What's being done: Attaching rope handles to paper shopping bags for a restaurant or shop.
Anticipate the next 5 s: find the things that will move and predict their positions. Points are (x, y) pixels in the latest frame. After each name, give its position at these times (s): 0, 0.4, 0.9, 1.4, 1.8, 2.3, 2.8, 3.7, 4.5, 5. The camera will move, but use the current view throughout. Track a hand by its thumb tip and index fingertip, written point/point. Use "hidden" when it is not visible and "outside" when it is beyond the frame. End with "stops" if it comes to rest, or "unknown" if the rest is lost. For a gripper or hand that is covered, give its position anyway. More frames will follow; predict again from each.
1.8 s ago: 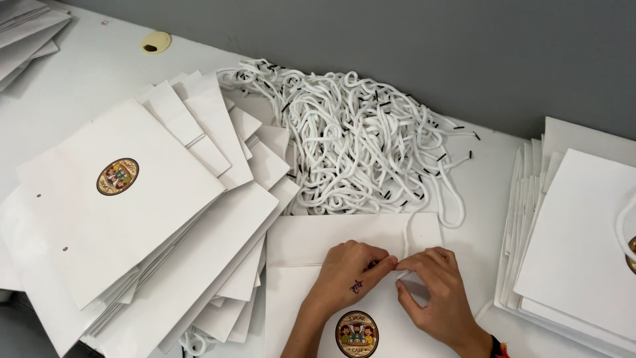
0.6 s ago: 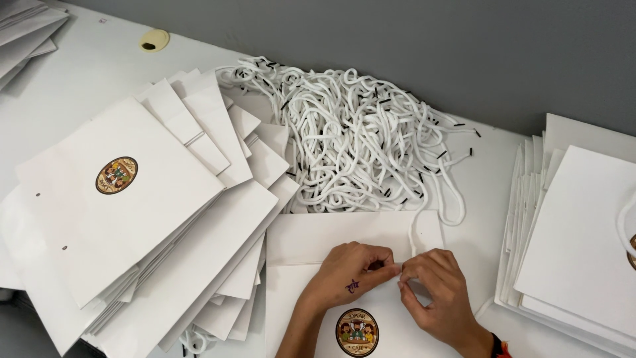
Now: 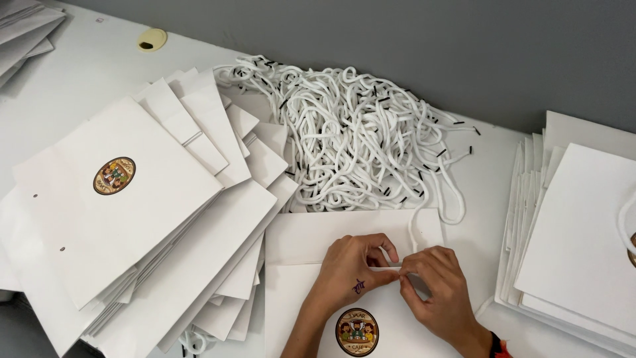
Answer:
white paper bag with round logo: (356, 297) (354, 298) (355, 298) (354, 296) (362, 291) (399, 278) stops
white rope handle with black tips: (412, 235) (409, 235) (410, 235) (428, 236) (438, 232) (386, 255) (393, 250) (392, 294) (401, 298) (399, 299)
left hand: (398, 279)/(389, 264) (397, 280)/(392, 266) (396, 281)/(385, 270) (377, 289)/(383, 257) (352, 286)/(342, 263) (384, 233)/(374, 240) (397, 244)/(386, 243) (402, 273)/(392, 271) (358, 265)/(351, 248) (364, 277)/(361, 252)
right hand: (403, 279)/(406, 275) (405, 273)/(404, 266) (419, 271)/(411, 265) (428, 256)/(420, 253) (447, 245)/(440, 239) (395, 297)/(392, 292) (401, 290)/(397, 284) (406, 273)/(407, 250) (403, 268)/(400, 259) (405, 263)/(400, 254)

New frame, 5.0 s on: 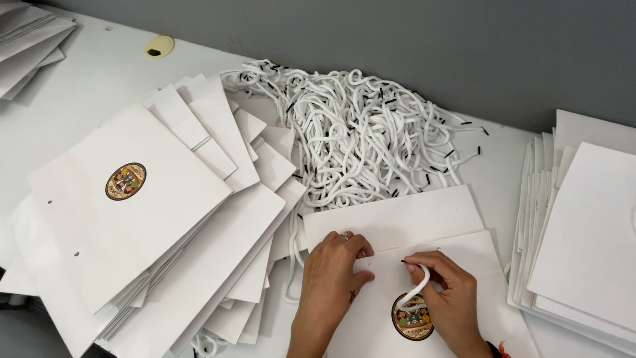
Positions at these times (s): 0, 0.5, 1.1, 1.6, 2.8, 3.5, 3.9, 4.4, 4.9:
white rope handle with black tips: (405, 302) (396, 300) (384, 301) (386, 300) (390, 301) (393, 299) (389, 304) stops
left hand: (370, 280)/(367, 256) (368, 276)/(372, 254) (369, 269)/(370, 250) (373, 255)/(372, 255) (374, 275)/(370, 256) (371, 269)/(375, 263) (369, 277)/(373, 264) (365, 275)/(370, 252) (365, 258)/(371, 251)
right hand: (411, 266)/(406, 257) (397, 272)/(396, 263) (380, 275)/(384, 266) (383, 270)/(389, 265) (387, 271)/(391, 266) (391, 267)/(394, 261) (379, 273)/(384, 266) stops

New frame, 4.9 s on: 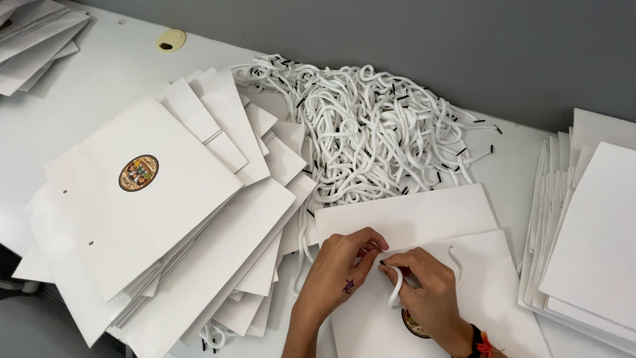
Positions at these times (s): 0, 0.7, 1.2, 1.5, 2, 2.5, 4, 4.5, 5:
white paper bag with round logo: (415, 279) (416, 279) (417, 279) (417, 278) (418, 279) (417, 280) (417, 277) (408, 269) (399, 273)
white rope handle with black tips: (394, 301) (393, 299) (394, 299) (393, 301) (390, 304) (389, 307) (414, 310) (411, 318) (411, 318)
left hand: (374, 253)/(381, 247) (378, 252)/(381, 241) (382, 252)/(389, 238) (378, 256)/(385, 245) (382, 259)/(390, 247) (376, 257)/(390, 240) (367, 265)/(392, 236) (370, 266)/(383, 258) (383, 243)/(376, 249)
right hand: (383, 269)/(391, 259) (388, 269)/(387, 251) (388, 267)/(388, 251) (388, 272)/(388, 254) (387, 272)/(389, 258) (387, 272)/(390, 261) (380, 299)/(388, 304) (417, 270)/(425, 249) (410, 280)/(412, 278)

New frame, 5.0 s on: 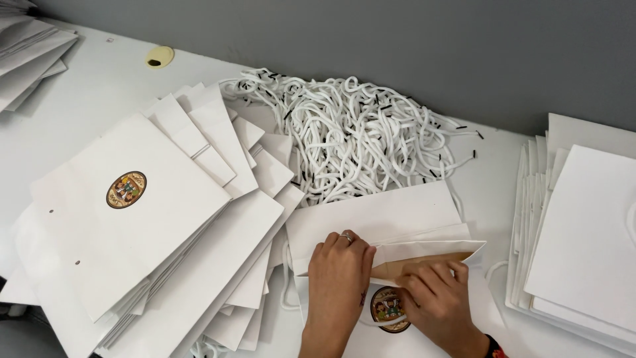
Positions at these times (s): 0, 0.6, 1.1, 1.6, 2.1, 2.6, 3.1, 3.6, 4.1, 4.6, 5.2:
left hand: (371, 249)/(365, 255) (385, 250)/(376, 257) (379, 253)/(372, 263) (388, 274)/(383, 278) (387, 286)/(380, 261) (376, 307)/(360, 295) (364, 299)/(362, 311) (372, 314)/(370, 321) (362, 294)/(356, 277) (345, 283)/(303, 253) (300, 300)/(298, 297)
right hand: (399, 285)/(401, 283) (397, 281)/(408, 276) (391, 286)/(403, 273) (403, 292)/(407, 285) (399, 290)/(408, 289) (403, 291)/(409, 288) (399, 300)/(405, 252) (419, 295)/(423, 300) (408, 288)/(407, 276) (417, 267)/(433, 234) (482, 271)/(505, 260)

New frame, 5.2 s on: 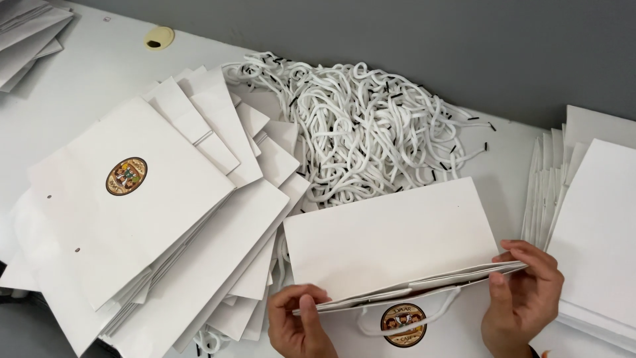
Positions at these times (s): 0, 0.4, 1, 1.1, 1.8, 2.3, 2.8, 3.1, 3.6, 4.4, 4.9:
white paper bag with round logo: (396, 276) (403, 280) (404, 284) (400, 284) (382, 291) (382, 288) (382, 285) (379, 284) (378, 295) (385, 297) (385, 297)
white rope handle with black tips: hidden hidden hidden hidden hidden (410, 185) (455, 197) (470, 235) (449, 271) (464, 268) (473, 278)
left hand: (306, 293)/(304, 290) (348, 304)/(335, 306) (348, 313)/(351, 299) (342, 311)/(350, 291) (432, 281)/(425, 281) (446, 291)/(428, 270) (440, 290)/(417, 276) (421, 282)/(415, 278) (413, 290)/(404, 288) (416, 305)/(420, 307) (425, 302)/(422, 308)
right hand: (494, 267)/(518, 256) (481, 266)/(492, 286) (471, 280)/(469, 270) (472, 282)/(459, 272) (455, 259)/(449, 254) (413, 185)/(423, 186) (498, 206)/(476, 189) (488, 248)/(475, 230) (444, 264)/(426, 260) (438, 279)/(435, 278) (446, 288)/(433, 290)

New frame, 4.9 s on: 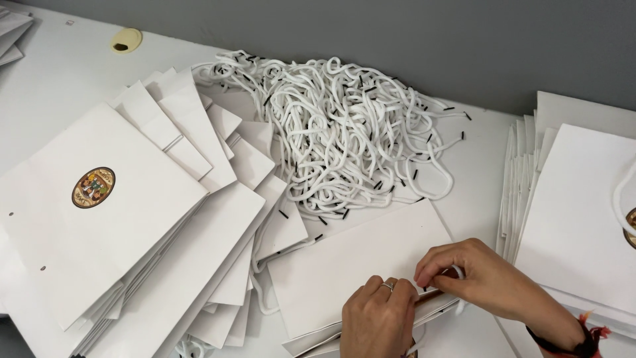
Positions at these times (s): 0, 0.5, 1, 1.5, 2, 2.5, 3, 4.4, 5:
white paper bag with round logo: (371, 293) (371, 294) (372, 294) (372, 295) (377, 294) (377, 295) (378, 295) (382, 306) (382, 307)
white rope handle with black tips: (456, 270) (448, 272) (444, 269) (444, 278) (440, 278) (445, 276) (450, 271) (409, 223) (406, 230)
left hand: (410, 296)/(406, 303) (404, 313)/(418, 299) (411, 307)/(414, 301) (412, 303)/(415, 298) (416, 299)/(413, 290) (422, 297)/(417, 290) (424, 294)/(415, 289) (435, 305)/(420, 303) (433, 309)/(420, 306)
right hand: (430, 282)/(417, 284) (424, 281)/(416, 282) (418, 277)/(412, 274) (424, 284)/(404, 261) (422, 294)/(417, 282) (424, 284)/(420, 281) (430, 275)/(418, 272) (434, 238)/(432, 233) (420, 258)/(415, 250)

